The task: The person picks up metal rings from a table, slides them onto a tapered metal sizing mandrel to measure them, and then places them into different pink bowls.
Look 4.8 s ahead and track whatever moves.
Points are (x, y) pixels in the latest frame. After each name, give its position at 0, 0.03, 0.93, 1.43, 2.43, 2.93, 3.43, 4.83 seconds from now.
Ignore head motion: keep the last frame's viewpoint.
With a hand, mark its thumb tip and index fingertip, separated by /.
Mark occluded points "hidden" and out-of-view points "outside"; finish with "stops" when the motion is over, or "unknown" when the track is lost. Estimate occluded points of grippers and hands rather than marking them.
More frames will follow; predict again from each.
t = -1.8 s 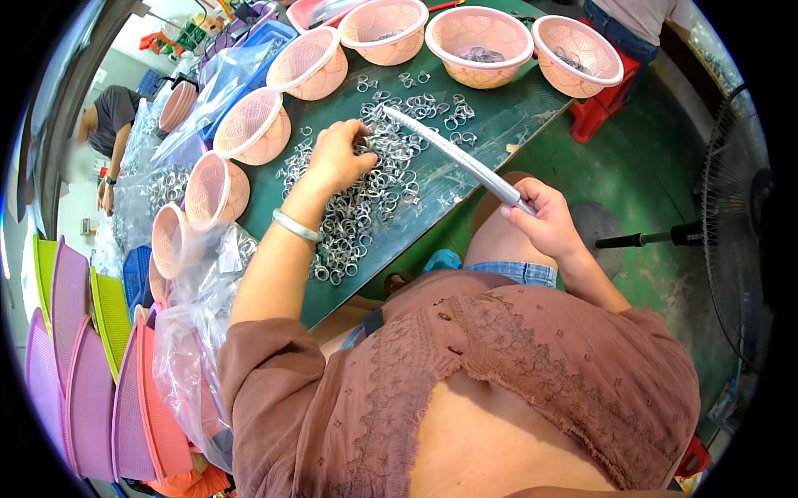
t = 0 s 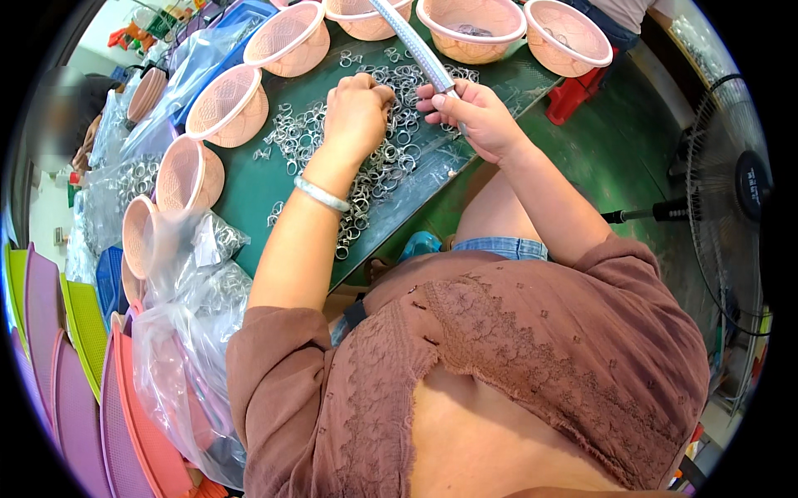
tapered metal sizing mandrel: (419, 50) (420, 49) (416, 62) (392, 134) (365, 165) (379, 173) (436, 109) (421, 126)
silver metal ring: hidden hidden (337, 104) (296, 121) (359, 166) (275, 162) hidden hidden
left hand: (382, 105)/(386, 97) (383, 103)/(386, 98) (323, 106)/(334, 103) (282, 133)/(291, 112) (360, 181)/(328, 119) (276, 165)/(264, 138) (376, 102)/(378, 95) (326, 85)/(338, 74)
right hand: (435, 97)/(424, 93) (436, 97)/(425, 93) (450, 125)/(440, 120) (458, 181)/(460, 172) (458, 184)/(460, 174) (454, 195)/(461, 183) (480, 171)/(485, 165) (478, 171)/(488, 166)

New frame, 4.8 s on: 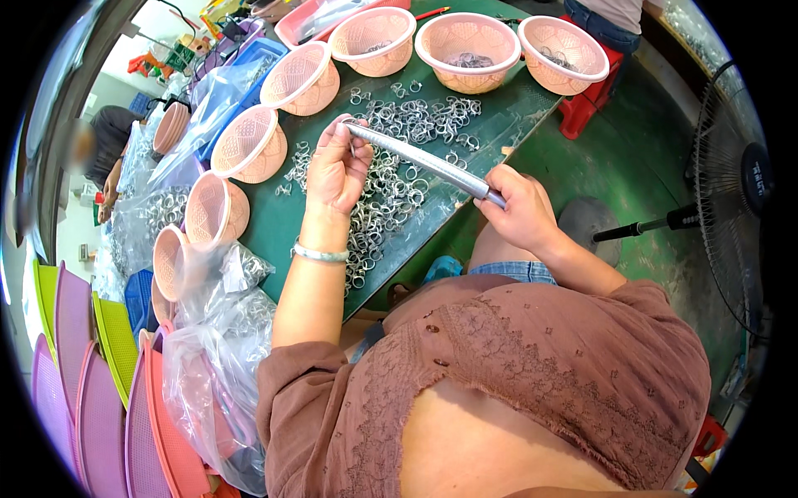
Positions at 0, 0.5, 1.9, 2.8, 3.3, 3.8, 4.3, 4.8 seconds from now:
tapered metal sizing mandrel: (426, 161) (424, 165) (396, 169) (411, 178) (438, 147) (444, 142) stops
silver metal ring: (348, 127) (346, 134) (392, 168) (315, 151) (325, 155) (324, 182) hidden hidden
left hand: (336, 127)/(346, 115) (332, 136)/(342, 118) (394, 181)/(378, 131) (305, 159)/(312, 138) (311, 158)/(321, 145) (300, 166)/(313, 154) (369, 187)/(364, 183) (412, 183)/(414, 170)

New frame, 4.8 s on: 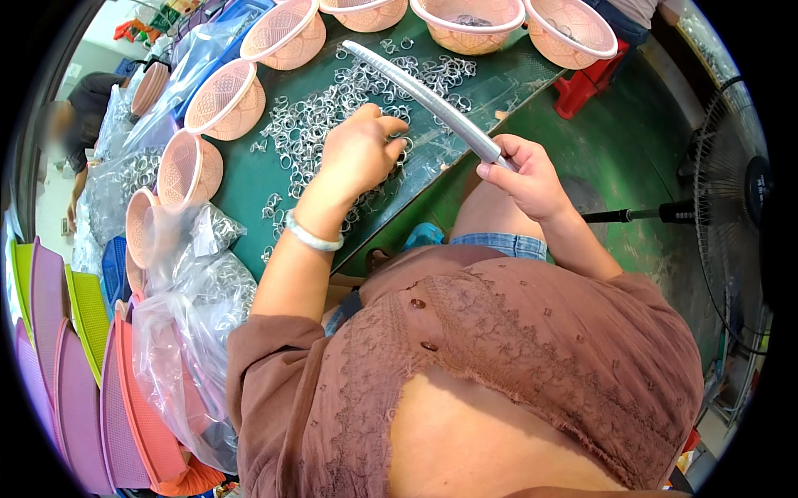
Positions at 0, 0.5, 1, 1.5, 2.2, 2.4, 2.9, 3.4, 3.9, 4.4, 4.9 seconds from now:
tapered metal sizing mandrel: (434, 103) (438, 106) (420, 125) (386, 126) (538, 100) (579, 93) (544, 85) (509, 92) (465, 120) (418, 118) (416, 119)
silver metal ring: hidden (354, 95) (366, 98) (405, 131) outside outside hidden hidden hidden hidden hidden
silver metal ring: hidden hidden hidden hidden hidden hidden hidden (435, 91) (385, 59) (418, 115) (360, 93)
left hand: (396, 142)/(399, 129) (339, 87)/(350, 91) (361, 103)/(350, 72) (402, 146)/(398, 104) outside outside outside (425, 93)/(434, 80) (372, 60)/(383, 54) (414, 127)/(425, 100) (365, 96)/(371, 82)
right hand: (481, 169)/(479, 162) (486, 171)/(487, 165) (480, 172)/(492, 167) (469, 164)/(480, 156) (553, 177)/(557, 173) (575, 170)/(579, 170) (556, 165)/(560, 164) (530, 168)/(532, 163) (511, 181)/(519, 176) (498, 161)/(508, 158) (484, 169)/(493, 158)

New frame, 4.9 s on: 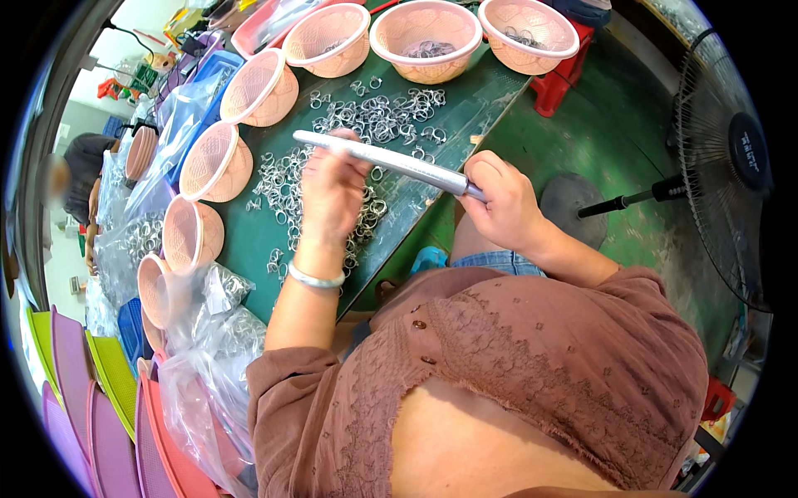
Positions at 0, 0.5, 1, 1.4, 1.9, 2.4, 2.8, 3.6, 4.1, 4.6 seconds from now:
tapered metal sizing mandrel: (394, 161) (435, 131) (435, 130) (429, 131) (429, 131) (428, 132) (427, 133) (421, 140) (402, 152) (418, 150)
silver metal ring: hidden hidden hidden hidden hidden hidden hidden hidden (297, 123) (313, 153)
left hand: (342, 147)/(345, 132) (335, 110)/(329, 110) (312, 116)/(315, 123) (319, 113)/(316, 108) (324, 100)/(333, 99) (315, 132)/(316, 124) (309, 131)/(308, 127) (320, 130)/(311, 133) (285, 130)/(298, 106) (314, 160)/(311, 142)
right hand: (467, 197)/(473, 185) (482, 185)/(495, 180) stops

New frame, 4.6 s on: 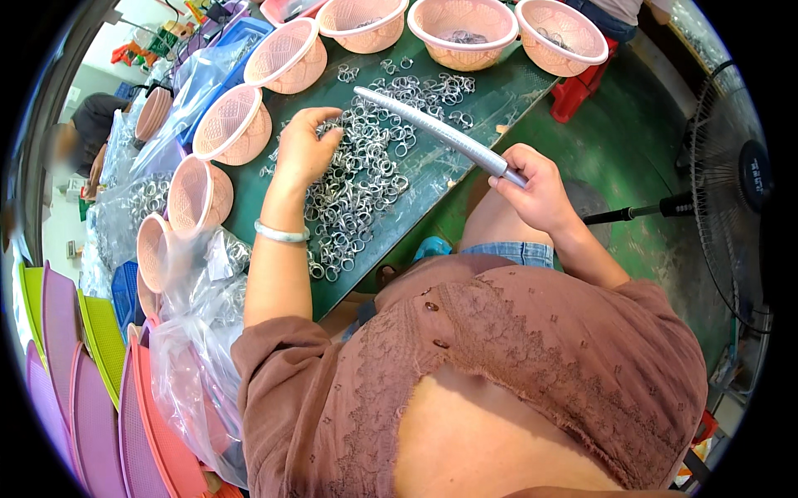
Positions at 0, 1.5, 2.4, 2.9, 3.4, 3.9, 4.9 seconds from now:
tapered metal sizing mandrel: (444, 132) (434, 165) (429, 142) (423, 147) (407, 169) (399, 173) (331, 198)
silver metal ring: hidden hidden hidden hidden (335, 213) (280, 194) (349, 197)
left hand: (336, 131)/(335, 113) (309, 183)/(311, 177) (334, 217)/(320, 204) (321, 201)/(318, 194) (331, 217)/(326, 204) (269, 195)/(294, 189) (343, 212)/(347, 179)
right hand: (495, 182)/(508, 175) (490, 201)/(499, 190) (487, 172)/(493, 164) (481, 175)/(490, 167) (470, 190)/(480, 181) (468, 197)/(478, 185) (422, 205)/(426, 202)

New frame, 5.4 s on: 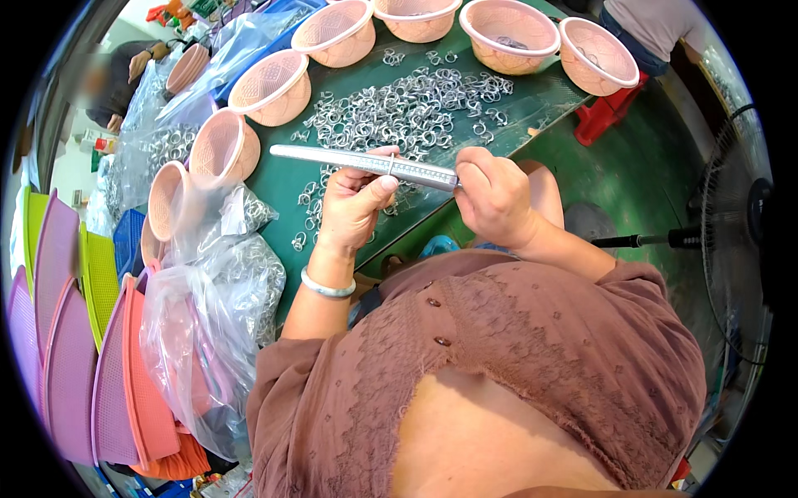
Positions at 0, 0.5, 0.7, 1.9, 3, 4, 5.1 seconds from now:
tapered metal sizing mandrel: (372, 163) (484, 126) (561, 119) (529, 101) (485, 93) (512, 112) (356, 132)
silver metal ring: (391, 167) (409, 47) hidden hidden hidden hidden hidden
silver metal ring: hidden hidden hidden (509, 58) (501, 90) hidden hidden
left hand: (391, 180)/(394, 148) (405, 53)/(415, 47) (506, 16)/(503, 17) (509, 51)/(500, 16) (499, 102)/(507, 77) (362, 105)/(361, 97) (301, 204)/(292, 190)
right hand: (461, 181)/(464, 179) (530, 182)/(539, 175) (569, 188)/(575, 187) (560, 169)/(571, 165) (546, 156)/(558, 148) (540, 178)/(546, 174) (377, 181)/(364, 172)

